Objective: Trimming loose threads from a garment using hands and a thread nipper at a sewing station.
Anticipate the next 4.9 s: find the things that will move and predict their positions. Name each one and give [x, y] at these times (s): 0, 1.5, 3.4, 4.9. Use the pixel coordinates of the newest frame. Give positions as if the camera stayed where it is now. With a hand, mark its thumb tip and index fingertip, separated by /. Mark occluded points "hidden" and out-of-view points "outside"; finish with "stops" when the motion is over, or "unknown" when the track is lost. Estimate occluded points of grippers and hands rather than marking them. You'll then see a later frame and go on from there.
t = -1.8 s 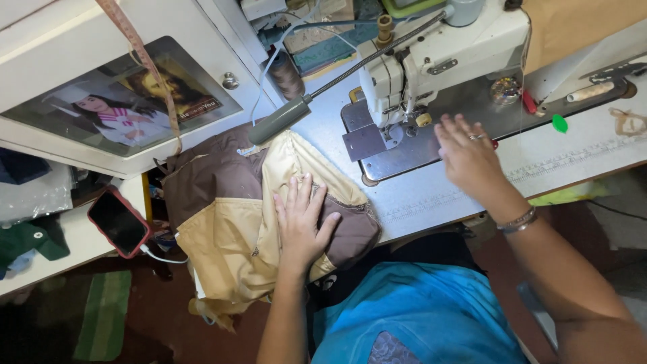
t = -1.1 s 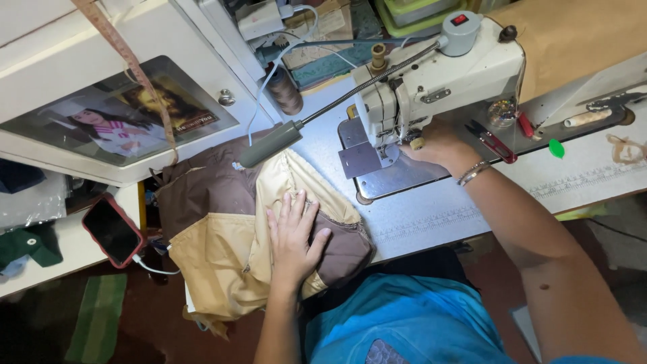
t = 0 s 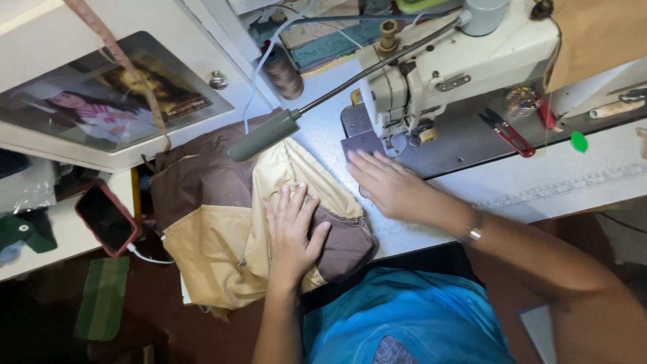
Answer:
red-handled thread nipper: [508, 133] [508, 133] [508, 133] [490, 140]
left hand: [330, 223]/[318, 199] [316, 222]/[319, 210] [310, 226]/[308, 208] [305, 189]/[295, 190]
right hand: [362, 191]/[345, 166] [383, 243]/[382, 206] [549, 219]/[545, 189] [498, 153]/[490, 141]

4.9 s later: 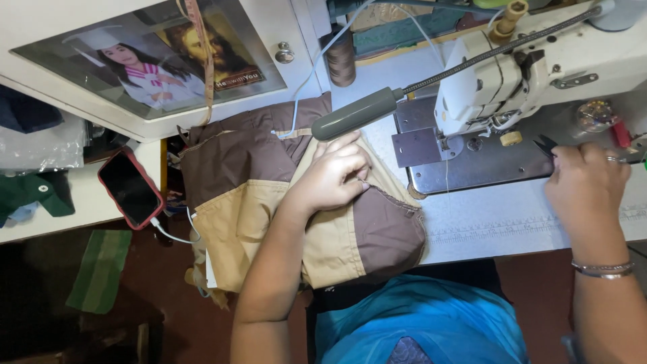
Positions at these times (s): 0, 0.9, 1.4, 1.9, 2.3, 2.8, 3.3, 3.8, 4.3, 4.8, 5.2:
red-handled thread nipper: [558, 154] [468, 159] [411, 163] [391, 172] [404, 169] [413, 163] [409, 170] [405, 172] [406, 169] [415, 170] [399, 173]
left hand: [363, 182]/[355, 182] [341, 136]/[343, 122] [364, 165]/[359, 129] [365, 167]/[365, 147] [365, 171]/[368, 162] [352, 166]/[366, 159] [353, 171]/[364, 157] [356, 174]/[363, 155] [345, 164]/[353, 140] [371, 173]/[372, 174] [374, 178]/[371, 175]
right hand: [563, 168]/[556, 154] [387, 174]/[391, 172] [389, 175]/[390, 171] [373, 166]/[371, 159] [395, 157]/[388, 164] [407, 173]/[403, 167] [401, 184]/[396, 176] [398, 180]/[397, 179] [390, 182]/[386, 168] [390, 174]/[395, 172] [381, 181]/[378, 172]

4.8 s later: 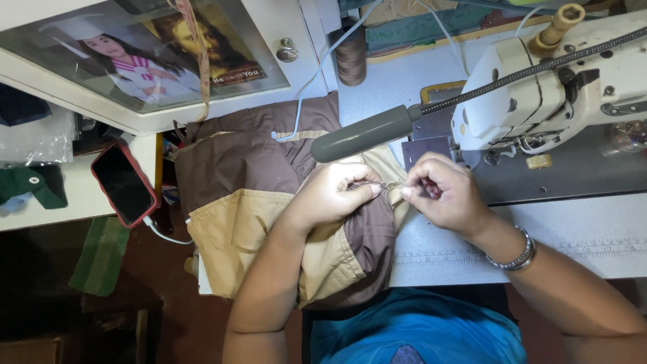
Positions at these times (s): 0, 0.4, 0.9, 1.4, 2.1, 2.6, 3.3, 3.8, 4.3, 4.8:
red-handled thread nipper: [430, 188] [411, 189] [431, 182] [427, 185] [422, 190] [423, 178] [404, 202] [406, 198] [425, 181] [411, 191]
left hand: [380, 188]/[381, 188] [382, 193]/[380, 188] [380, 191]/[379, 186] [378, 184]/[379, 181] [381, 191]/[374, 185] [377, 189]/[373, 184] [377, 192]/[371, 185] [382, 194]/[376, 185] [383, 193]/[393, 193] [376, 193]/[390, 176]
right hand: [400, 188]/[406, 187] [390, 195]/[387, 184] [405, 176]/[405, 183] [422, 174]/[418, 182] [400, 187]/[404, 199] [408, 188]/[405, 171] [392, 217]/[388, 212] [386, 194]/[384, 185] [399, 172]/[397, 170] [400, 196]/[400, 193]

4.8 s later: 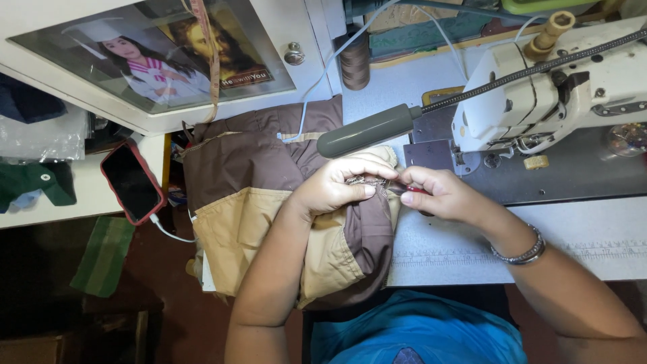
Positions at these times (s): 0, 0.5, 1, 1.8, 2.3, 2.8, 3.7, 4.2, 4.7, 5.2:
tan and brown garment: [305, 224] [306, 225] [306, 224] [307, 224] [308, 225] [307, 227] [320, 242] [296, 257] [186, 347] outside
red-handled thread nipper: [412, 191] [404, 186] [401, 187] [404, 185] [405, 186] [437, 178] outside hidden hidden hidden
left hand: [379, 192]/[393, 175] [381, 193]/[394, 172] [380, 192]/[394, 165] [386, 199]/[398, 166] [388, 200]/[400, 163] [386, 201]/[397, 165] [374, 213]/[369, 205] [318, 243]/[326, 236] outside/[168, 347] outside
right hand: [402, 196]/[402, 193] [398, 191]/[398, 195] [387, 196]/[385, 185] [395, 197]/[393, 187] [395, 195]/[396, 187] [413, 183]/[414, 168] outside unknown

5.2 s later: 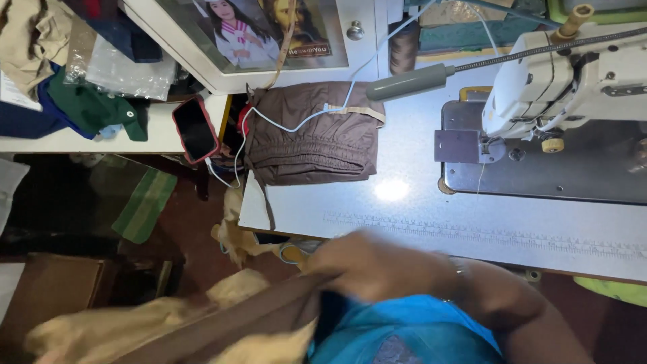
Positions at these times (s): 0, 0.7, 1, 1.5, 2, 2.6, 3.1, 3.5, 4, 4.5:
tan and brown garment: [197, 326] [255, 301] [229, 316] [234, 336] [379, 207] [400, 203] [398, 210] [393, 206] [399, 201] [402, 197]
left hand: [250, 303]/[222, 308] [300, 351]/outside outside [175, 337]/[175, 325] [304, 94]/[294, 82] [423, 124]/[421, 112] [431, 132]/[431, 138] [457, 158]/[451, 149] [471, 154]/[469, 138] [454, 181]/[469, 160]
right hand: [324, 282]/[315, 288] [325, 303]/[303, 292] [268, 266]/[250, 273] [332, 297]/[325, 300] [510, 280]/[511, 243] [477, 173]/[469, 161] [461, 167]/[459, 157] [474, 167]/[477, 160] [483, 186]/[484, 172] [484, 188]/[487, 171]

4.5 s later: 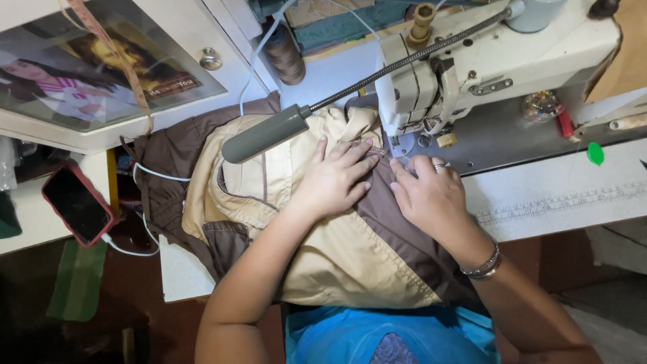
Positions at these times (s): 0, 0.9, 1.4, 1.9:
left hand: [367, 185]/[375, 159] [372, 171]/[381, 147] [370, 168]/[384, 142] [372, 162]/[385, 139]
right hand: [396, 184]/[395, 166] [398, 175]/[399, 157] [397, 173]/[401, 155] [396, 172]/[400, 152]

